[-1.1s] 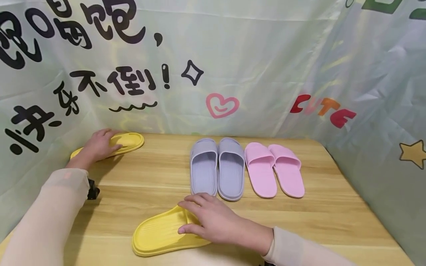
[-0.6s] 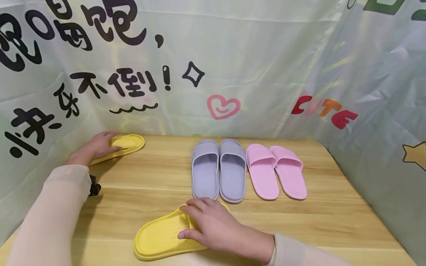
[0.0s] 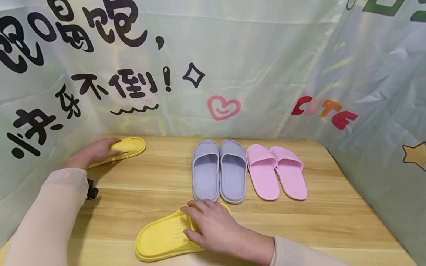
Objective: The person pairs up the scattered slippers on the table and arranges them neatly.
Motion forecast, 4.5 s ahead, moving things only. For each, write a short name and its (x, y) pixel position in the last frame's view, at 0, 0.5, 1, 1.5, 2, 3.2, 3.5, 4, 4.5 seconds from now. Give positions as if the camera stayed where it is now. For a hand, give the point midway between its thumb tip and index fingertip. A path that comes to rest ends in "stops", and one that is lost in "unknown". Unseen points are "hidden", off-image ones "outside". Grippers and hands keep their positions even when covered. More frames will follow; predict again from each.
yellow slipper: (111, 152) (112, 157) (113, 157) (113, 160) (112, 162) (108, 168) (106, 170) (103, 173) (102, 174)
yellow slipper: (182, 233) (183, 234) (183, 234) (186, 235) (188, 234) (180, 221) (175, 218) (168, 213) (162, 210)
left hand: (124, 146) (127, 149) (128, 151) (129, 154) (128, 155) (124, 157) (122, 158) (120, 161) (120, 162)
right hand: (186, 221) (188, 221) (190, 220) (195, 217) (199, 216) (182, 201) (176, 197) (167, 193) (160, 191)

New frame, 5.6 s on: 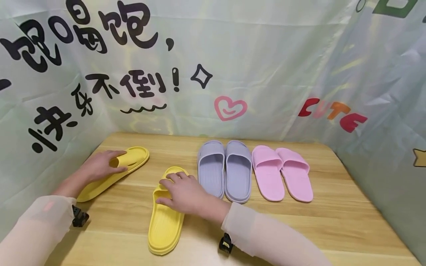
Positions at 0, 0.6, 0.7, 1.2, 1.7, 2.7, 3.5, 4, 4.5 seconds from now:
yellow slipper: (113, 172) (115, 172) (116, 173) (116, 175) (117, 174) (129, 170) (136, 165) (141, 163) (146, 161)
yellow slipper: (169, 209) (169, 210) (169, 210) (169, 210) (173, 207) (176, 181) (177, 173) (178, 168) (180, 167)
left hand: (129, 160) (130, 162) (131, 162) (133, 166) (134, 164) (144, 158) (149, 152) (153, 150) (159, 148)
right hand: (161, 193) (157, 196) (156, 196) (155, 195) (157, 195) (163, 167) (165, 160) (168, 156) (170, 154)

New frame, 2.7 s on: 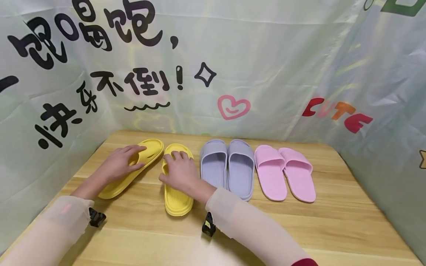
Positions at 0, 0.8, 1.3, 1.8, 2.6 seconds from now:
yellow slipper: (132, 167) (139, 163) (144, 161) (150, 159) (157, 160)
yellow slipper: (178, 179) (180, 171) (181, 167) stops
left hand: (147, 156) (152, 150) (156, 148) (162, 146) (169, 145)
right hand: (166, 165) (168, 158) (171, 154) (173, 152) (175, 152)

